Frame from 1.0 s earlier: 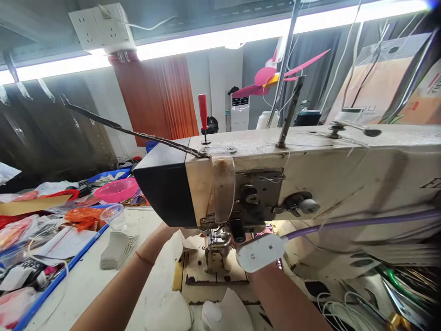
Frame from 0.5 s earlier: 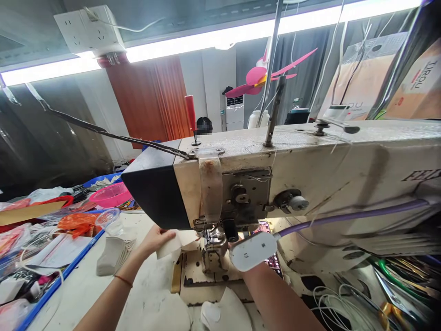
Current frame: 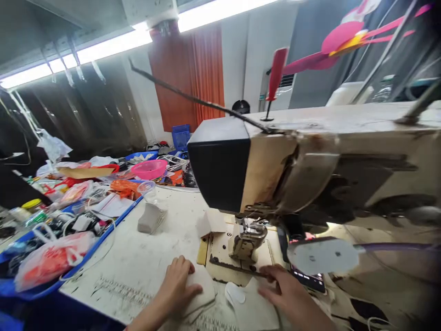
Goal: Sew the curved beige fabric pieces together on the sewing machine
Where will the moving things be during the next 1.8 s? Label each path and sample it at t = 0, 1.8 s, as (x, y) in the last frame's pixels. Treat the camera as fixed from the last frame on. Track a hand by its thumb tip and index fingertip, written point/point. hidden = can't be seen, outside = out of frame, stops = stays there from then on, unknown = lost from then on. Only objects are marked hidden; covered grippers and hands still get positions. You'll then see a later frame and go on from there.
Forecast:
curved beige fabric piece: (198, 286) (171, 273)
curved beige fabric piece: (256, 303) (209, 300)
left hand: (199, 286)/(194, 274) (185, 253)/(187, 252)
right hand: (260, 281)/(259, 268) (217, 287)/(214, 289)

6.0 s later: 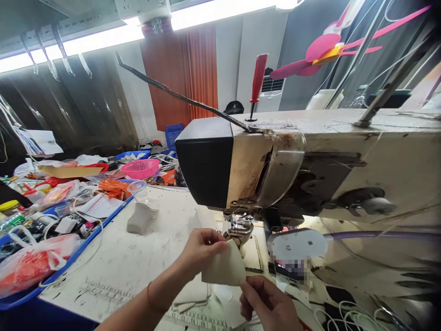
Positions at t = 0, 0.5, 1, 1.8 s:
curved beige fabric piece: (224, 265) (222, 244) (221, 239) (220, 238)
left hand: (231, 244)/(225, 247) (232, 227)/(227, 229) (231, 224)/(226, 223) (230, 223)/(226, 222)
right hand: (241, 279)/(243, 292) (236, 257)/(239, 270) (232, 251)/(236, 263) (233, 252)/(232, 263)

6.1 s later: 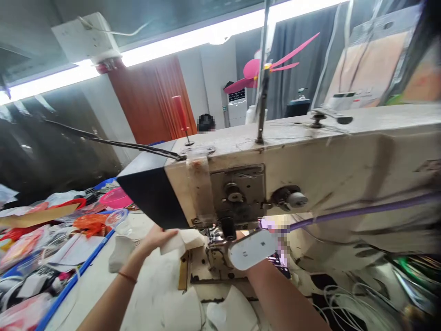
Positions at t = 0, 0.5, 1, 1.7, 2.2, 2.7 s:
curved beige fabric piece: (182, 311) (187, 310) (188, 309) (185, 307) (153, 287) (149, 289)
curved beige fabric piece: (236, 310) (236, 310) (227, 320) (210, 330) outside hidden

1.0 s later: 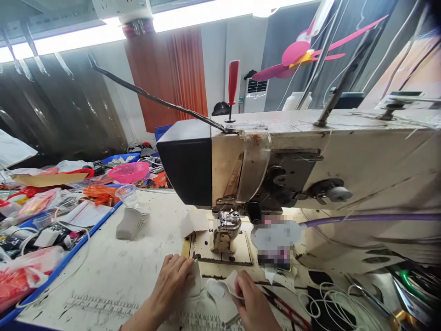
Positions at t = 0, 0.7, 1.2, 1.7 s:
curved beige fabric piece: (191, 279) (188, 278) (161, 256) (160, 257)
curved beige fabric piece: (227, 294) (215, 300) (197, 302) hidden
left hand: (189, 273)/(194, 265) (188, 272)/(190, 267) (168, 241)/(171, 243) (166, 241)/(169, 239)
right hand: (239, 300)/(238, 295) (219, 296)/(215, 285) (206, 298)/(192, 270) unknown

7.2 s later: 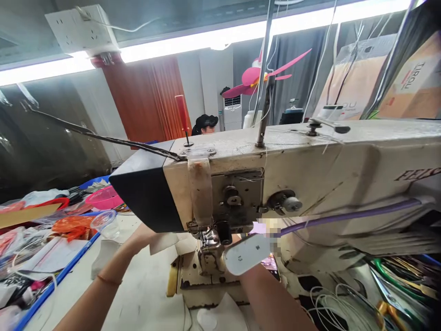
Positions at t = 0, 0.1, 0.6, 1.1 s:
curved beige fabric piece: (169, 315) (169, 315) (173, 320) outside

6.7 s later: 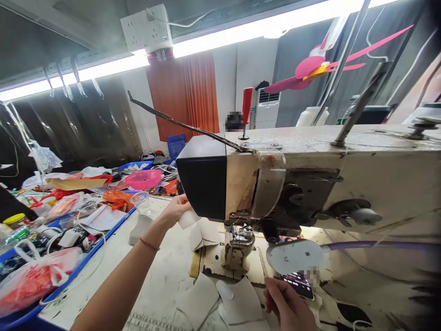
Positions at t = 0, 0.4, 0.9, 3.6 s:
curved beige fabric piece: (197, 300) (197, 300) (203, 296) (217, 246)
left hand: (198, 204)/(198, 206) (192, 234)/(192, 233) (195, 282)/(199, 280) (229, 236)/(226, 232)
right hand: (264, 279)/(266, 287) (252, 303)/(256, 282) (255, 290)/(252, 291) unknown

